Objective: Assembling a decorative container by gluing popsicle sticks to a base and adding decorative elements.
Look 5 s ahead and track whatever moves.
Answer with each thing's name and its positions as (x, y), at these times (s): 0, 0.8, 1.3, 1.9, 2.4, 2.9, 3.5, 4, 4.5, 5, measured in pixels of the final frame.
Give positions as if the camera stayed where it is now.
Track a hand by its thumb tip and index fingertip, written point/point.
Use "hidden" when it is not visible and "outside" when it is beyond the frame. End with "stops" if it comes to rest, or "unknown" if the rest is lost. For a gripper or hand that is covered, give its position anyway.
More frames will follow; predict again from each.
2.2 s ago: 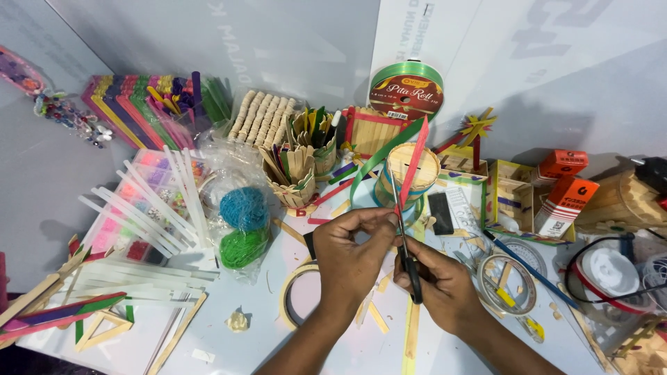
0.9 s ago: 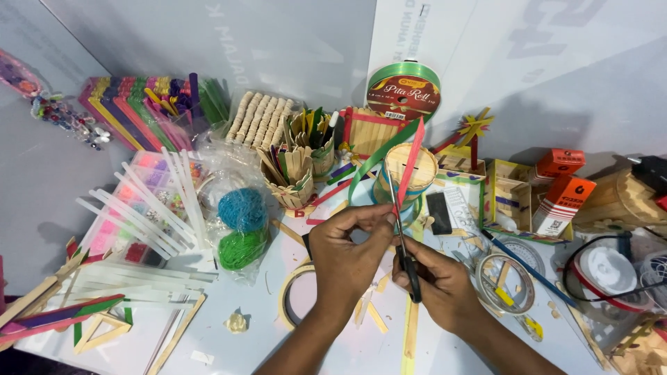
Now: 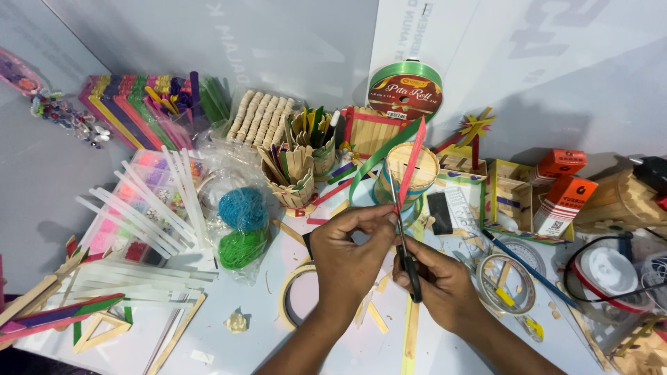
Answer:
black-handled scissors: (404, 250) (405, 254) (406, 254) (409, 254) (409, 252) (421, 258) (429, 293) (438, 295) stops
long red popsicle stick: (412, 165) (413, 168) (413, 167) (418, 167) (361, 185) stops
small red stick piece: hidden hidden hidden hidden (403, 217) (391, 210) (414, 230) (428, 245) (429, 234) (425, 227)
left hand: (391, 218)/(393, 209) (389, 222)/(393, 211) (390, 221)/(395, 212) (394, 228)/(397, 216) (396, 232)/(401, 219) (387, 220)/(387, 208) (409, 231)/(412, 225) (422, 246)/(417, 241) (433, 244)/(435, 224) (430, 236)/(428, 221)
right hand: (396, 276)/(390, 235) (397, 276)/(385, 240) (396, 276)/(391, 237) (400, 280)/(406, 237) (399, 279)/(405, 239) (416, 287)/(421, 248) (430, 303)/(434, 297) (438, 254)/(429, 233) (440, 238)/(428, 234) (435, 236)/(426, 228)

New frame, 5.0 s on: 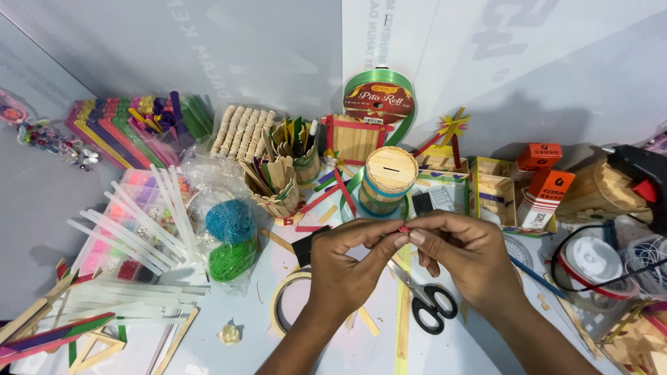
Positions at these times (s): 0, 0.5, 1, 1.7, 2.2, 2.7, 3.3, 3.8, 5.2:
left hand: (405, 238)/(403, 223) (402, 234)/(402, 222) (402, 235)/(403, 227) (393, 231)/(396, 228) (396, 234)/(395, 235) (393, 235)/(394, 238) (392, 232)/(396, 230) (397, 235)/(397, 230) (397, 237)/(397, 231)
right hand: (415, 237)/(406, 229) (411, 234)/(407, 222) (411, 232)/(404, 226) (407, 238)/(402, 236) (403, 242)/(395, 239) (403, 243)/(397, 246) (404, 240)/(399, 246) stops

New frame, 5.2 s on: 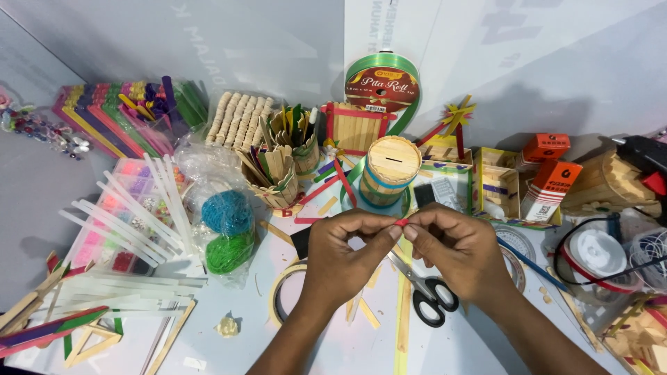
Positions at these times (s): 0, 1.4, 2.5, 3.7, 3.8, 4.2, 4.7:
small red stick piece: (401, 222) (395, 220) (408, 247) (410, 254) (410, 255) (412, 257) (386, 210)
left hand: (401, 229)/(400, 223) (387, 220)/(391, 221) (402, 239)/(407, 242) (402, 244)/(405, 248) (403, 248)/(406, 252) (410, 260)/(412, 263) (384, 216)/(385, 216)
right hand: (409, 230)/(405, 235) (412, 236)/(404, 228) (422, 245)/(414, 251) (420, 249)/(414, 256) (419, 250)/(412, 256) (416, 255)/(415, 262) (437, 259)/(429, 252)

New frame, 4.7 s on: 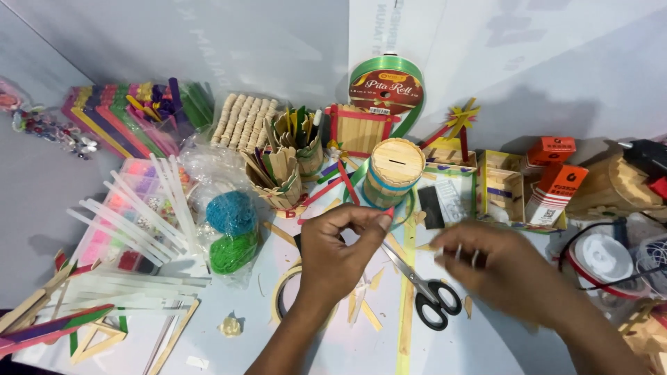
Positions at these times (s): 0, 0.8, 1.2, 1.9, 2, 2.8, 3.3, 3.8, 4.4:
black-handled scissors: (424, 291) (424, 291) (440, 286) (407, 261) (406, 260) (406, 258) (420, 256) (407, 264) (406, 260)
small red stick piece: (389, 213) (382, 210) (379, 210) (390, 222) stops
left hand: (387, 219)/(388, 219) (380, 217)/(379, 215) (377, 217)/(376, 217) (389, 228)/(389, 226) (389, 228)/(388, 228) (389, 229)/(391, 232) (392, 233)/(391, 232) (390, 229)/(391, 230) (391, 226)/(392, 229)
right hand: (440, 262)/(432, 256) (433, 317)/(427, 291) (455, 309)/(439, 281) (395, 298)/(405, 252) (394, 296)/(405, 249) (398, 290)/(407, 250) (409, 289)/(420, 250) (398, 295)/(407, 255) (396, 287)/(407, 253)

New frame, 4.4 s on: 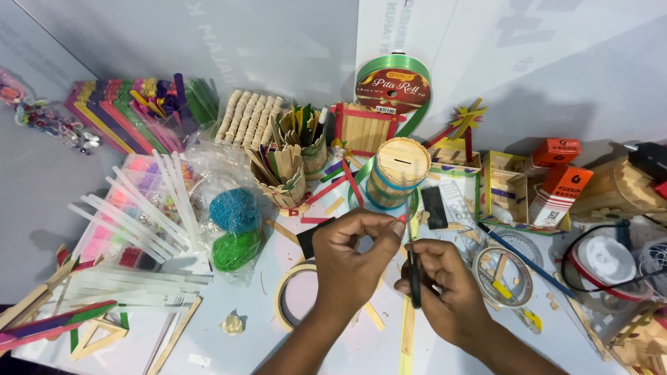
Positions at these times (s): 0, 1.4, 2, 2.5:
black-handled scissors: (412, 258) (417, 301) stops
small red stick piece: (402, 219) (415, 233) (412, 221) (404, 229)
left hand: (399, 223)/(400, 226) (414, 237)/(411, 240) (411, 229)/(411, 226) (396, 233)/(400, 235)
right hand: (401, 285)/(413, 252) (424, 229)/(425, 234) (425, 214)/(419, 222) (415, 228)/(411, 230)

